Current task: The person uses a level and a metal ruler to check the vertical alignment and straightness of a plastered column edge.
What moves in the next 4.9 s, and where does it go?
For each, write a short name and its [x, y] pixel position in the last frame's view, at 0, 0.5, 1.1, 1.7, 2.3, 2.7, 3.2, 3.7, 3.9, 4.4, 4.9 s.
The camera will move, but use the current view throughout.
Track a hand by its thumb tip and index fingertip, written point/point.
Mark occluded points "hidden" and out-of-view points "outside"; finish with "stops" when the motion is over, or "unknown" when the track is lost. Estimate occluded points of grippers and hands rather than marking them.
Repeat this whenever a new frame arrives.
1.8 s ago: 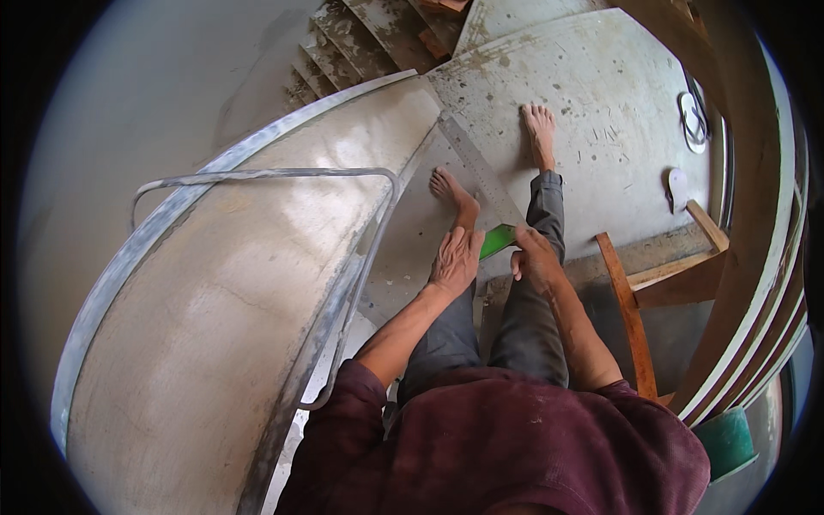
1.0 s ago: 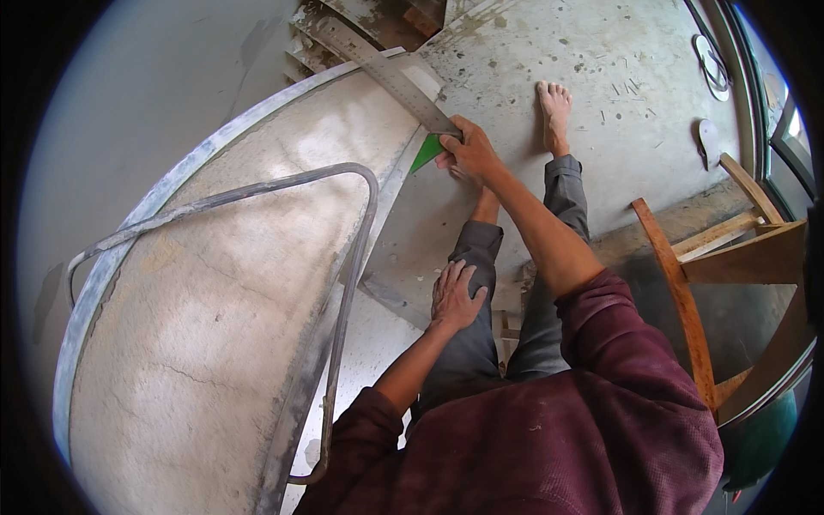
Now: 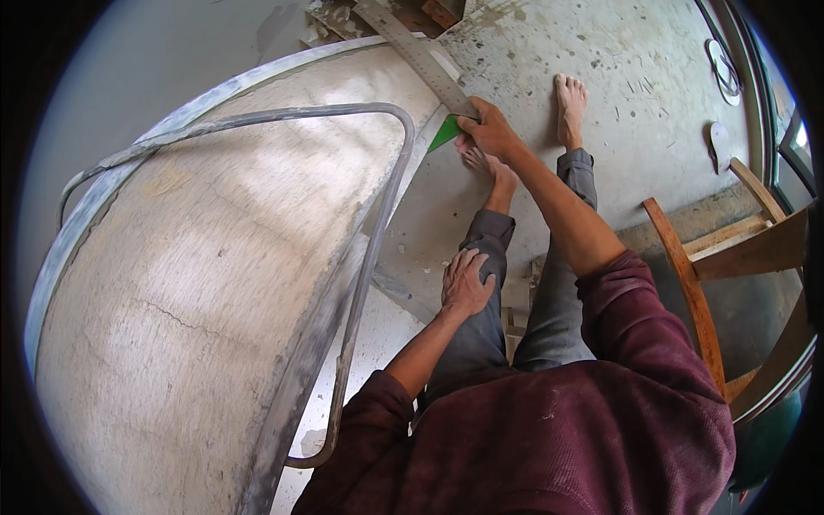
metal try square with green handle: [429, 71] [431, 73] [430, 72] [431, 73] [458, 79] [515, 187] [483, 239] [420, 200] [416, 202] [419, 197] [494, 260]
right hand: [459, 119]/[455, 113] [459, 119]/[455, 113] [461, 120]/[456, 116] [459, 118]/[455, 116] [478, 129]/[474, 123] [498, 231]/[497, 222] [512, 245]/[508, 223] [444, 222]/[445, 212] [436, 222]/[437, 212] [434, 224]/[436, 215] [528, 248]/[518, 227]

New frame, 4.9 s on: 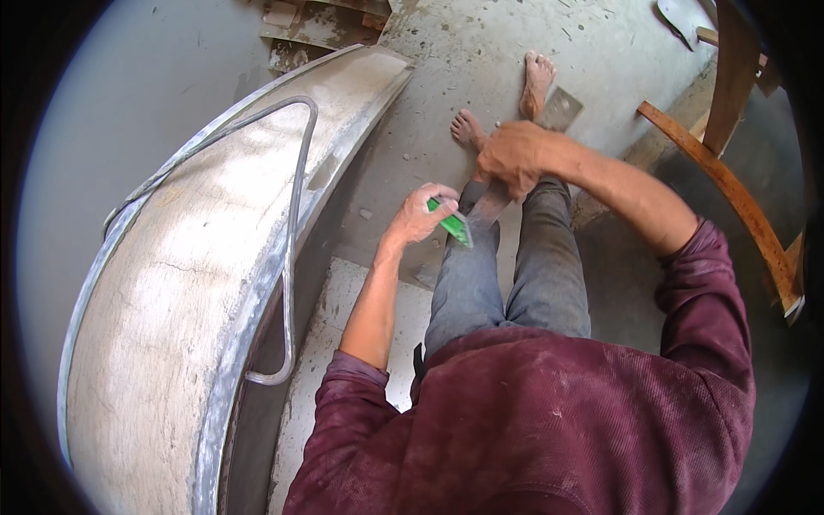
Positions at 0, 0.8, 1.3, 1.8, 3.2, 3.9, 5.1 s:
metal try square with green handle: [489, 206] [376, 61] [367, 74] [357, 70] [374, 72] [372, 70] [476, 77]
left hand: [454, 198]/[446, 189] [474, 212]/[454, 196] [496, 239]/[484, 222] unknown
right hand: [513, 181]/[496, 166] [416, 76]/[415, 78] [406, 88]/[408, 93] [406, 88]/[410, 96] [409, 81]/[409, 85] [410, 81]/[412, 88] [502, 106]/[501, 118]

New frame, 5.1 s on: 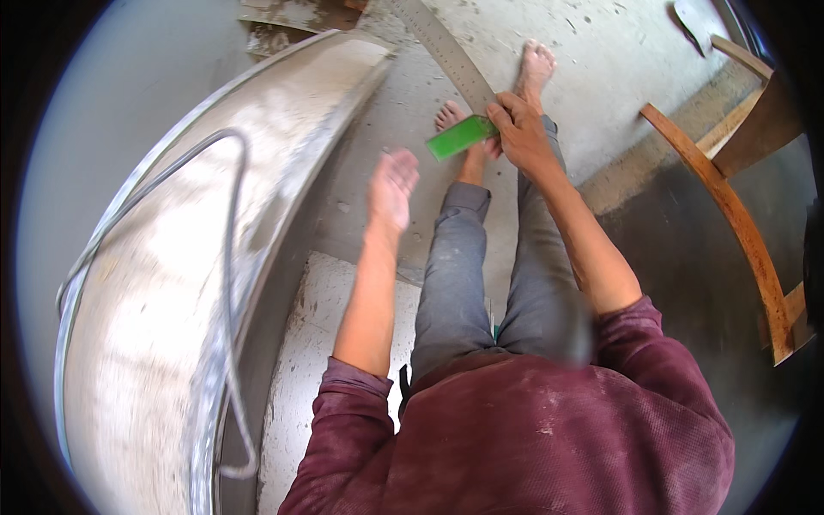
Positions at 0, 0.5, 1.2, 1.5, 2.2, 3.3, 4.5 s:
metal try square with green handle: [461, 71] [250, 128] [256, 111] [241, 106] hidden hidden hidden
left hand: [382, 157]/[400, 151] [330, 393]/[307, 378] [246, 509]/outside [241, 439]/[236, 491] outside outside outside
right hand: [489, 107]/[488, 120] [328, 149]/[340, 163] [327, 136]/[337, 142] [322, 140]/[331, 145] unknown

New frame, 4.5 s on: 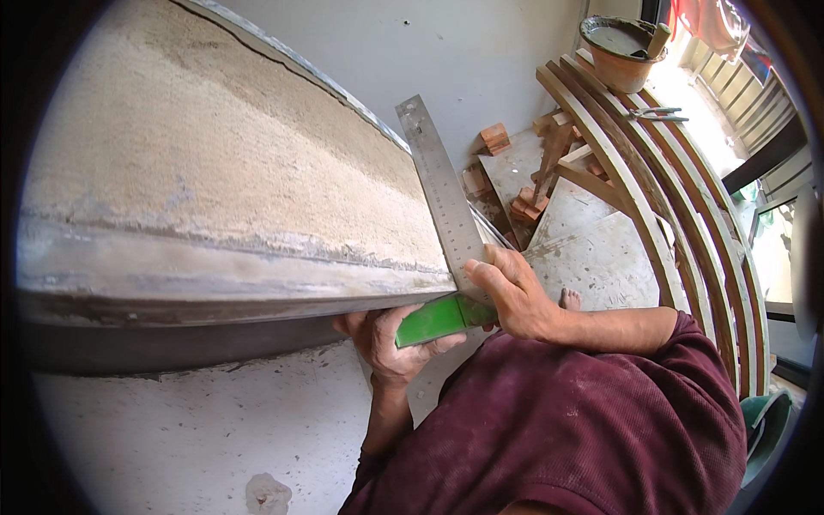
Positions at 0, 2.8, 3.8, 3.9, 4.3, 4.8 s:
right hand: [477, 263]/[474, 280] [493, 169]/[484, 161] [453, 177]/[451, 178] [376, 117]/[376, 126] unknown

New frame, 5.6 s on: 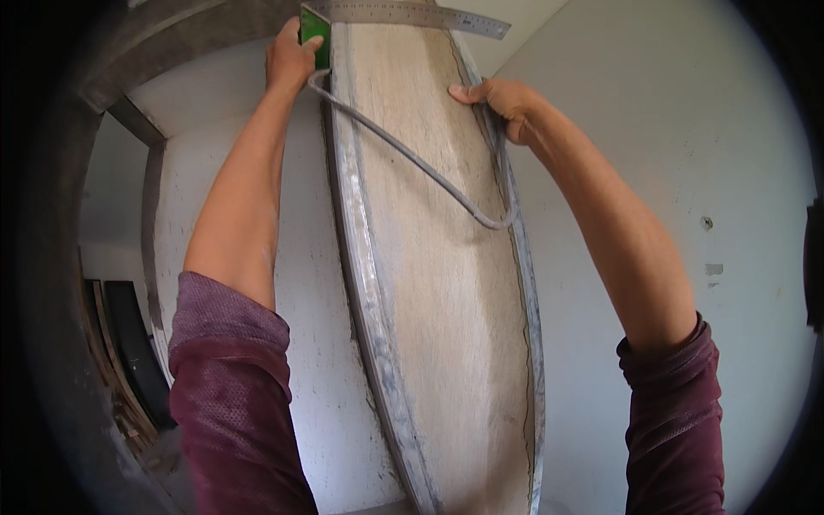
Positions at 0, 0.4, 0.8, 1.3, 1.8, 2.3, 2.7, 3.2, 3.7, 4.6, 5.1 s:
metal try square with green handle: [367, 13] [375, 1] [212, 139] [400, 305] [391, 292] [397, 286] [381, 313] outside hidden hidden hidden
left hand: [316, 36]/[305, 27] [309, 32]/[294, 30] [214, 149]/[200, 132] [347, 319]/[338, 315] [340, 321]/[329, 314] [333, 319]/[321, 310] [258, 335]/[249, 324] outside [405, 509]/[390, 462] outside outside
right hand: [442, 87]/[464, 100] [466, 80]/[515, 73] [660, 182]/[660, 160] [603, 360]/[600, 347] [567, 411]/[563, 399] [566, 415]/[560, 403] [600, 455]/[643, 420] outside unknown

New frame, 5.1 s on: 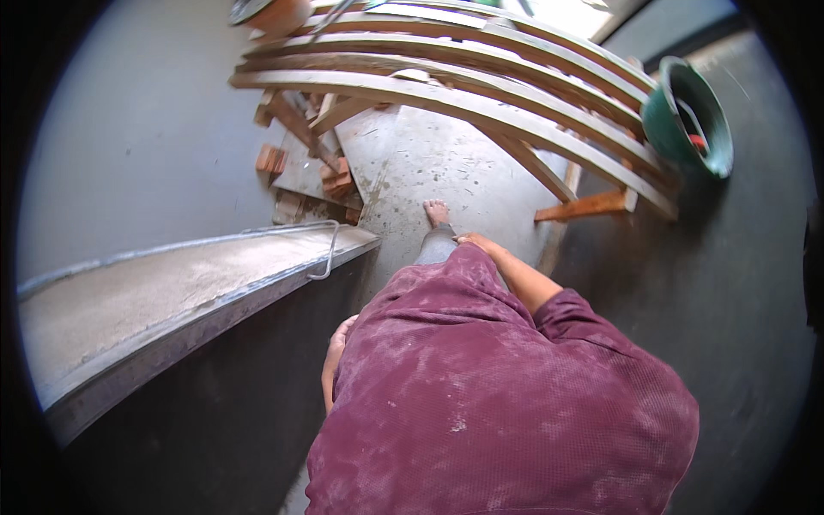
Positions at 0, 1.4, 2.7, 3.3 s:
left hand: [331, 336]/[353, 328] [415, 244]/[414, 237] [502, 337]/[495, 330] [561, 443]/[559, 436]
right hand: [453, 244]/[446, 239] [461, 392]/[457, 391] [445, 417]/[444, 415] [530, 471]/[528, 465]

